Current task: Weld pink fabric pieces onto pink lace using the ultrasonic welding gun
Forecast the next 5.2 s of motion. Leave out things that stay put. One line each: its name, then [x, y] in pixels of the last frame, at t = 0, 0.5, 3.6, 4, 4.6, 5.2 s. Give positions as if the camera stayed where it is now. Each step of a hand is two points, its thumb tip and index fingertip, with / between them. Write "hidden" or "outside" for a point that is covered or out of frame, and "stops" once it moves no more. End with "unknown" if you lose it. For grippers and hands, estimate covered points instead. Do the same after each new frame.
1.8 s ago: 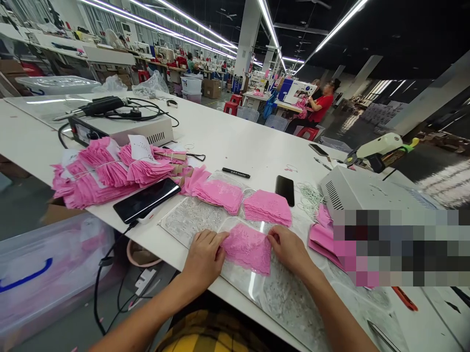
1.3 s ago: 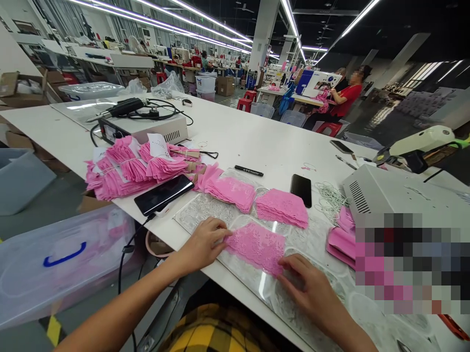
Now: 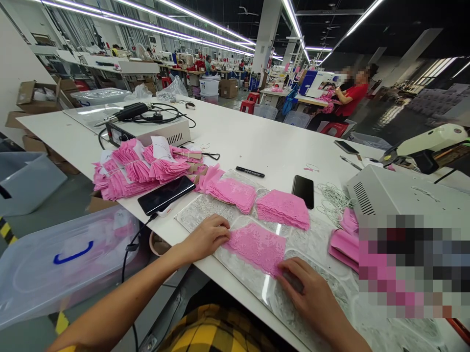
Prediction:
left hand: [230, 236]/[230, 242] [229, 247]/[230, 245] unknown
right hand: [279, 274]/[277, 271] [276, 276]/[274, 268] [287, 208]/[287, 207] [294, 208]/[291, 211] [300, 206]/[296, 207] [295, 209]/[294, 209]

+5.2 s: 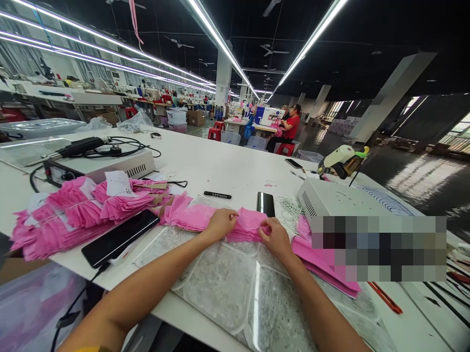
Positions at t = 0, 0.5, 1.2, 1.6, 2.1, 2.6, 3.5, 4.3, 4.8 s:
pink lace piece: hidden [249, 220] [248, 218] [249, 212] [248, 198] [252, 214] [229, 277] [227, 291] [224, 290]
left hand: [240, 217]/[237, 215] [237, 213]/[236, 214] [238, 208]/[237, 210] [239, 193]/[239, 194] [255, 176]/[256, 179] [261, 201]/[260, 203] [210, 261]/[216, 262] [201, 282]/[205, 282] [227, 236]/[230, 239]
right hand: [260, 227]/[260, 227] [262, 226]/[264, 225] [243, 230]/[233, 228] [237, 226]/[234, 219] [242, 220]/[243, 213] [251, 229]/[257, 208] [264, 295]/[249, 281] [259, 299]/[255, 310] [243, 229]/[241, 227]

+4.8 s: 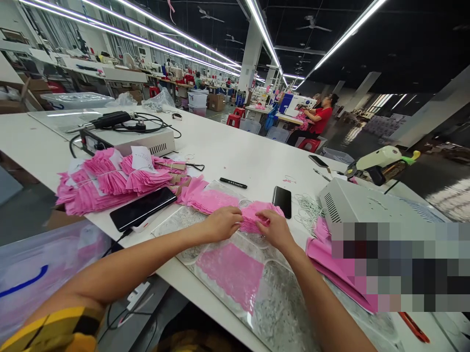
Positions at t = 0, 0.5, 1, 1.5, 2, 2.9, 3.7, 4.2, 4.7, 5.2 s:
left hand: [240, 224]/[242, 227] [248, 219]/[248, 213] [248, 215]/[249, 209] [252, 215]/[251, 210] [252, 213]/[252, 211] [255, 211]/[253, 211] [253, 215]/[249, 213] [253, 212]/[249, 208] [248, 212]/[245, 209] [247, 217]/[246, 217]
right hand: [256, 220]/[254, 217] [254, 218]/[255, 215] [253, 217]/[255, 215] [248, 215]/[249, 212] [248, 214]/[249, 211] [249, 211]/[250, 209] [252, 211]/[252, 209] [253, 211]/[252, 208] [265, 203]/[262, 201] unknown

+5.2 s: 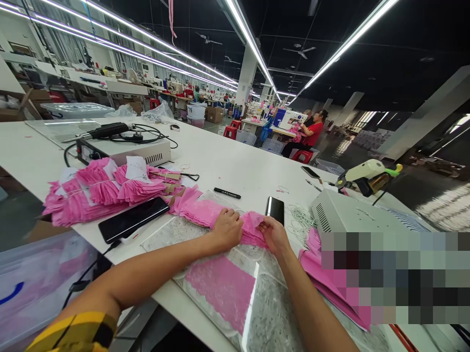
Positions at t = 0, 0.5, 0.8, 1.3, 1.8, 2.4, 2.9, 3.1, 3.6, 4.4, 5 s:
pink lace piece: [254, 223] [269, 220] [300, 221] [313, 248] [331, 263] [336, 260] [356, 309] outside [356, 331] outside outside
left hand: [240, 228]/[240, 229] [253, 238]/[252, 231] [257, 235]/[256, 230] [297, 271]/[293, 248] [303, 285]/[298, 264] [309, 278]/[306, 264] [283, 281]/[287, 286] [275, 333]/[278, 338] [289, 276]/[291, 283] [277, 313]/[287, 313] [293, 265]/[294, 271]

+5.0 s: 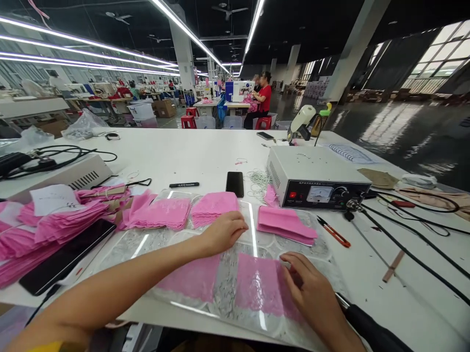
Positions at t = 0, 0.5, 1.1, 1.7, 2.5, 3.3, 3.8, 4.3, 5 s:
plain pink fabric piece: hidden [287, 222] [285, 220] [284, 218] [278, 220] [263, 273] [269, 282] stops
plain pink fabric piece: hidden hidden hidden hidden [277, 221] [263, 276] [269, 284] stops
left hand: [245, 229]/[249, 233] [274, 225]/[273, 221] [274, 221]/[272, 219] [274, 218]/[273, 217] [275, 214]/[273, 213] [250, 276]/[251, 280] [250, 285]/[252, 294] stops
right hand: [285, 265]/[280, 259] [293, 261]/[287, 257] [288, 239]/[278, 224] [284, 236]/[275, 221] [282, 227]/[284, 218] [294, 292]/[278, 288] [306, 307]/[292, 294] [319, 315]/[311, 305] [314, 303]/[310, 296]

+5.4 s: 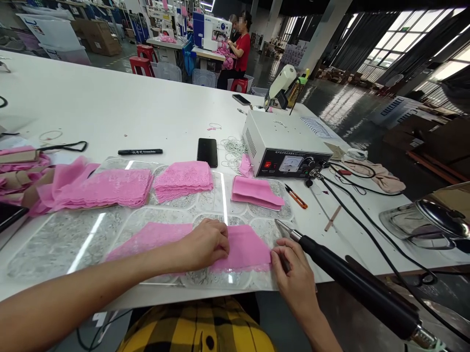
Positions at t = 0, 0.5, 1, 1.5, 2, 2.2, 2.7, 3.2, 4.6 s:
plain pink fabric piece: [241, 247] [244, 248] [220, 251] [172, 255] [158, 255] [155, 257] [157, 253] [150, 246] [150, 246]
plain pink fabric piece: [241, 249] [244, 250] [232, 258] [232, 258] [232, 258] [232, 258] [232, 258] [241, 247] [243, 248]
left hand: [224, 255]/[224, 261] [229, 257]/[231, 255] [218, 232]/[220, 235] [148, 244]/[150, 248] [127, 250]/[137, 249] [120, 254]/[137, 238] [160, 283]/[175, 259] [210, 277]/[229, 263] [214, 271]/[230, 259]
right hand: [275, 253]/[272, 255] [275, 251]/[274, 258] [237, 243]/[235, 241] [207, 240]/[206, 240] [195, 234]/[194, 240] [191, 232]/[188, 236] [226, 245]/[212, 241] [285, 264]/[277, 258] [284, 271]/[277, 262]

